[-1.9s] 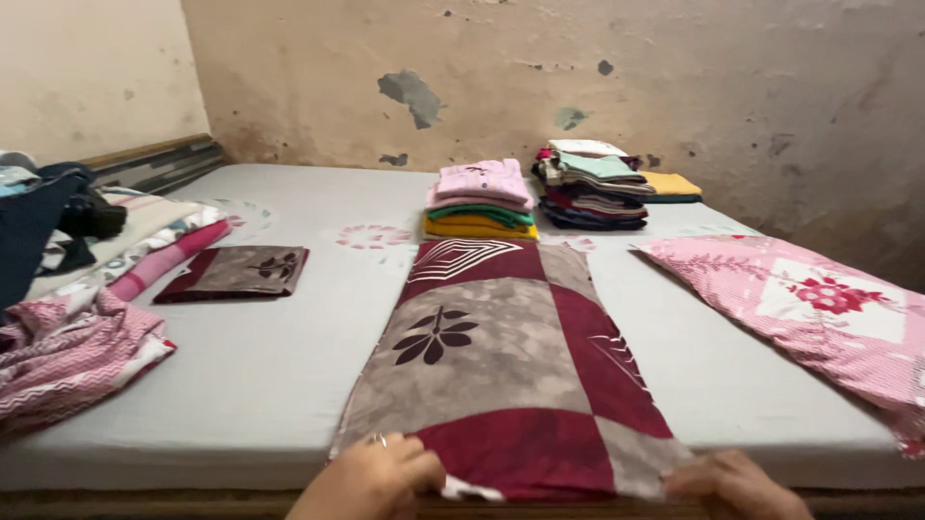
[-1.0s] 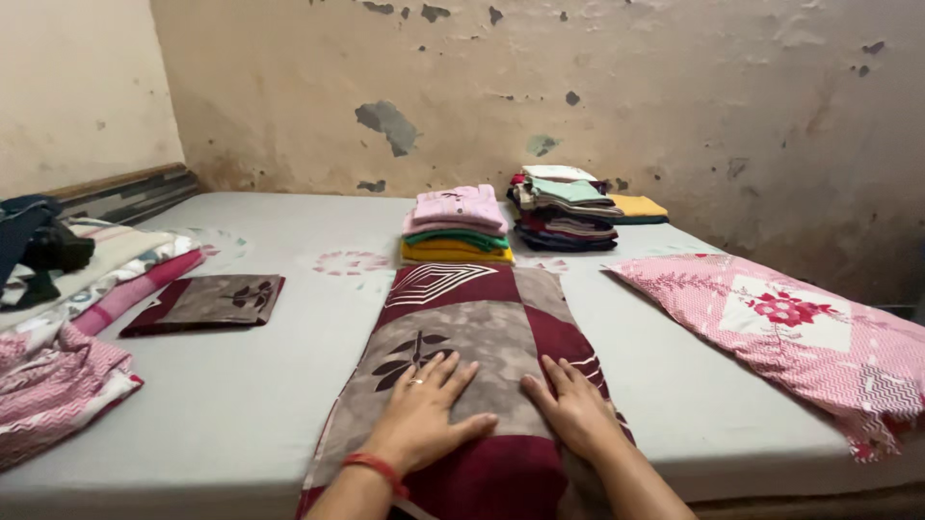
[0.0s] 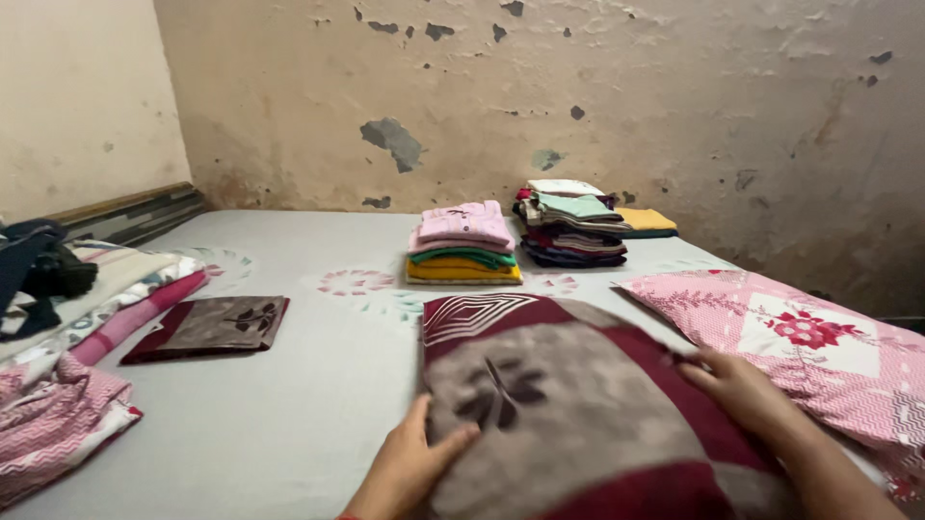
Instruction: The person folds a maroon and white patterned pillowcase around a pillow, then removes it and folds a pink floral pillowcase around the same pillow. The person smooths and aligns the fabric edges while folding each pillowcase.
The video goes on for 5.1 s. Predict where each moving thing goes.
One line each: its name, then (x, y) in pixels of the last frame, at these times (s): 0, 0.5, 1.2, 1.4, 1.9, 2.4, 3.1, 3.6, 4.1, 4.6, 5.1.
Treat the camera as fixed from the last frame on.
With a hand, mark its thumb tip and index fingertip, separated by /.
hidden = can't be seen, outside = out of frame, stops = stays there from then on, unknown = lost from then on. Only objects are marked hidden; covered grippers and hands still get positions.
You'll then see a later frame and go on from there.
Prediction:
maroon and grey patterned pillow: (578, 404) (556, 394) (583, 372) (583, 372) (583, 372) (583, 372) (583, 372) (583, 372) (557, 411) (648, 359) (722, 420)
pink floral pillowcase: (798, 339) (798, 339) (798, 339) (798, 339) (820, 339) (767, 299) (403, 251) (269, 398) (499, 315) stops
left hand: (474, 430)/(427, 393) (557, 434)/(538, 387) (676, 397)/(653, 380) (711, 408)/(692, 387) (742, 421)/(720, 410) (665, 291)/(676, 319) (304, 249)/(332, 239) (344, 336)/(341, 332) (476, 405)/(426, 397) (573, 367)/(522, 329) (586, 374)/(562, 385)
right hand: (679, 368)/(679, 361) (554, 401)/(572, 366) (709, 401)/(740, 357) (782, 406)/(782, 359) (807, 368)/(794, 351) (831, 306)/(815, 265) (393, 330)/(370, 302) (455, 367)/(462, 337) (631, 358)/(641, 387) (722, 278)/(723, 265) (838, 369)/(876, 378)

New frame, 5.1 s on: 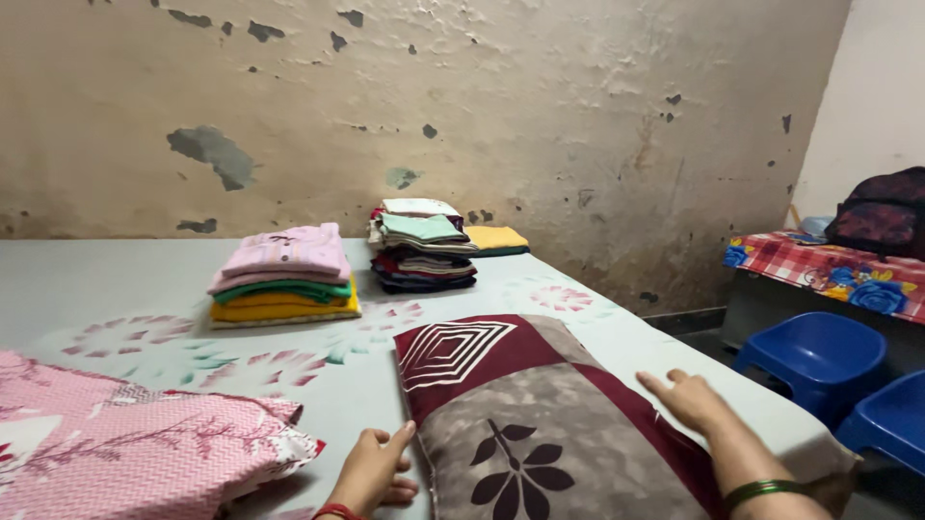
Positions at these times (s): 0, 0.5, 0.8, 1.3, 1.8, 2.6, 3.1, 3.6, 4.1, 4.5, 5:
maroon and grey patterned pillow: (556, 441) (537, 436) (559, 418) (651, 309) (678, 330) (717, 312) (736, 306) (196, 435) stops
left hand: (409, 424)/(389, 437) (458, 423)/(443, 414) (478, 416)/(450, 388) (578, 314)/(539, 285) (630, 361)/(599, 366) (667, 411)/(644, 372) (665, 408)/(648, 373) (637, 473)/(617, 434) outside/(541, 517) outside outside
right hand: (642, 378)/(672, 381) (607, 395)/(622, 438) (620, 378)/(636, 372) (709, 264)/(727, 245) (702, 343)/(717, 338) (796, 375)/(815, 377) (669, 352)/(693, 331) (691, 414)/(727, 398) (622, 453)/(643, 424) (352, 490)/(383, 443) (316, 483)/(335, 438)

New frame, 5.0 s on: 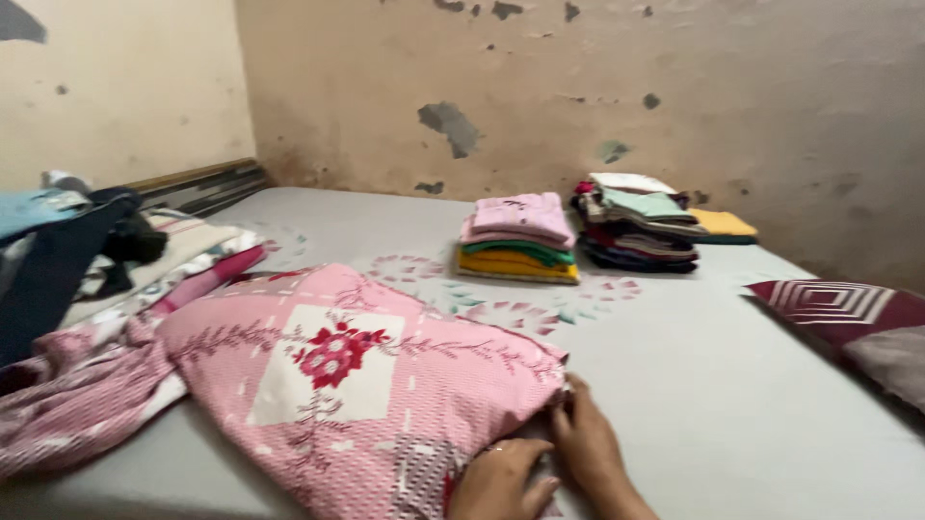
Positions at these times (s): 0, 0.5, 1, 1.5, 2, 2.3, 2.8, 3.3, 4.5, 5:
pink floral pillowcase: (335, 361) (335, 361) (346, 353) (391, 337) (463, 380) (451, 388) (451, 388) (451, 388) (434, 389) (431, 394)
crumpled pink zigzag cloth: (79, 397) (79, 397) (79, 397) (79, 397) (79, 397) (79, 397) (15, 429) outside (172, 413) (172, 413)
left hand: (553, 487)/(545, 445) (387, 400)/(396, 388) (314, 400)/(270, 412) (405, 375)/(403, 369) (472, 425)/(475, 407) (237, 422)/(235, 393) (117, 406)/(115, 389) (155, 437)/(143, 406) (592, 496)/(597, 469) (582, 476)/(587, 455)
right hand: (558, 408)/(572, 378) (587, 397)/(595, 369) (564, 383)/(576, 373) (547, 341)/(551, 315) (648, 387)/(658, 380) (513, 351)/(517, 325) (305, 426)/(311, 377) (319, 426)/(327, 382) (651, 452)/(658, 456) (629, 463)/(634, 456)

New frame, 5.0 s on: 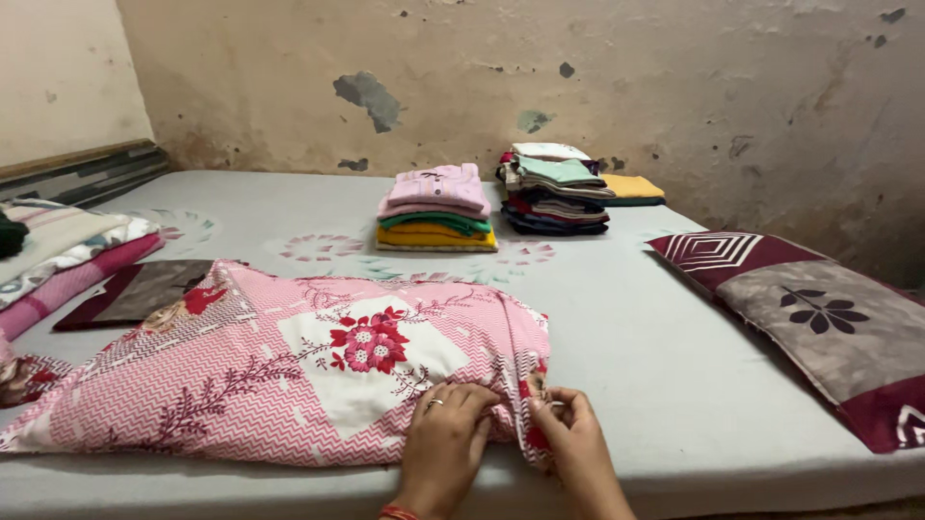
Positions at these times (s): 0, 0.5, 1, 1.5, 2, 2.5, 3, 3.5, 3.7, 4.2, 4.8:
pink floral pillowcase: (344, 361) (339, 362) (338, 361) (348, 365) (357, 370) (358, 357) (344, 364) (339, 355) (343, 355) (334, 355) (308, 355)
plain off-white pillow: hidden hidden (514, 414) (532, 401) hidden hidden hidden hidden hidden (505, 420) (462, 392)
left hand: (489, 419)/(493, 399) (472, 435)/(468, 381) (478, 464)/(467, 383) (280, 420)/(303, 364) (336, 479)/(331, 403) (364, 414)/(340, 365) (606, 479)/(633, 475) (506, 442)/(506, 435) (511, 469)/(506, 453) (470, 444)/(461, 442) (401, 411)/(401, 406)
right hand: (537, 403)/(543, 397) (492, 415)/(489, 382) (528, 396)/(520, 376) (521, 385)/(538, 367) (568, 377)/(555, 380) (522, 348)/(510, 354) (505, 379)/(507, 362) (524, 364)/(532, 343) (524, 366)/(532, 344) (512, 366)/(522, 342) (508, 377)/(507, 355)

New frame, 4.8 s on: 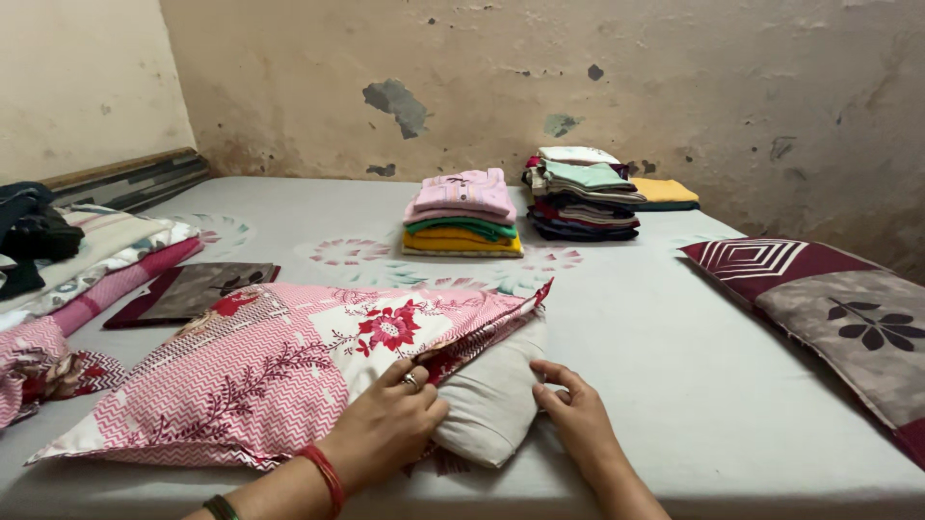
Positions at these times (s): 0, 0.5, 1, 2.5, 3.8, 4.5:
pink floral pillowcase: (340, 361) (340, 359) (336, 369) (316, 363) (333, 347) (328, 361)
plain off-white pillow: (488, 402) (506, 402) (517, 416) (524, 370) (523, 375) (534, 365)
left hand: (428, 419)/(429, 414) (490, 379)/(484, 368) (514, 355)/(524, 332) (524, 294)/(519, 293) (491, 338)/(482, 315) (484, 436)/(498, 420)
right hand: (535, 388)/(534, 366) (537, 360)/(550, 347) (538, 320)/(548, 319) (526, 302)/(536, 319) (545, 304)/(551, 309) (541, 367)/(566, 353)

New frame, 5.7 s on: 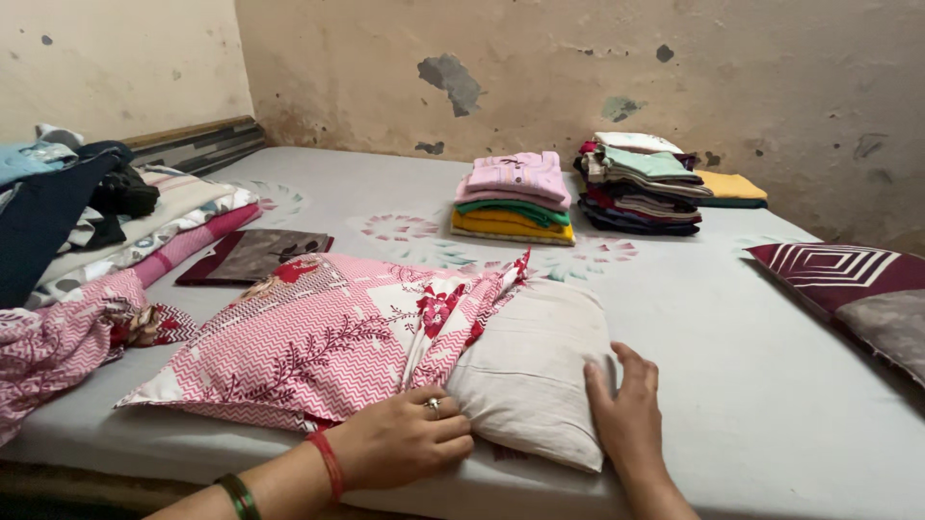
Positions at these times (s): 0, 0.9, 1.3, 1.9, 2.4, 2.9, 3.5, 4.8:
pink floral pillowcase: (354, 335) (366, 326) (352, 330) (338, 322) (334, 334) (335, 336) (325, 332) (297, 339)
plain off-white pillow: (532, 373) (541, 364) (536, 381) (512, 369) (524, 365) (531, 368) (545, 351) (518, 336)
left hand: (447, 456)/(458, 446) (438, 436)/(425, 434) (496, 368)/(494, 349) (507, 323)/(474, 305) (547, 302)/(529, 286) (560, 296)/(558, 288) (536, 277)/(524, 283) (451, 247)/(452, 248)
right hand: (589, 364)/(615, 342) (631, 446)/(598, 394) (563, 357)/(564, 352) (534, 338)/(538, 327) (554, 324)/(558, 317) (553, 324)/(564, 316) (588, 306)/(614, 304) (591, 299)/(593, 292)

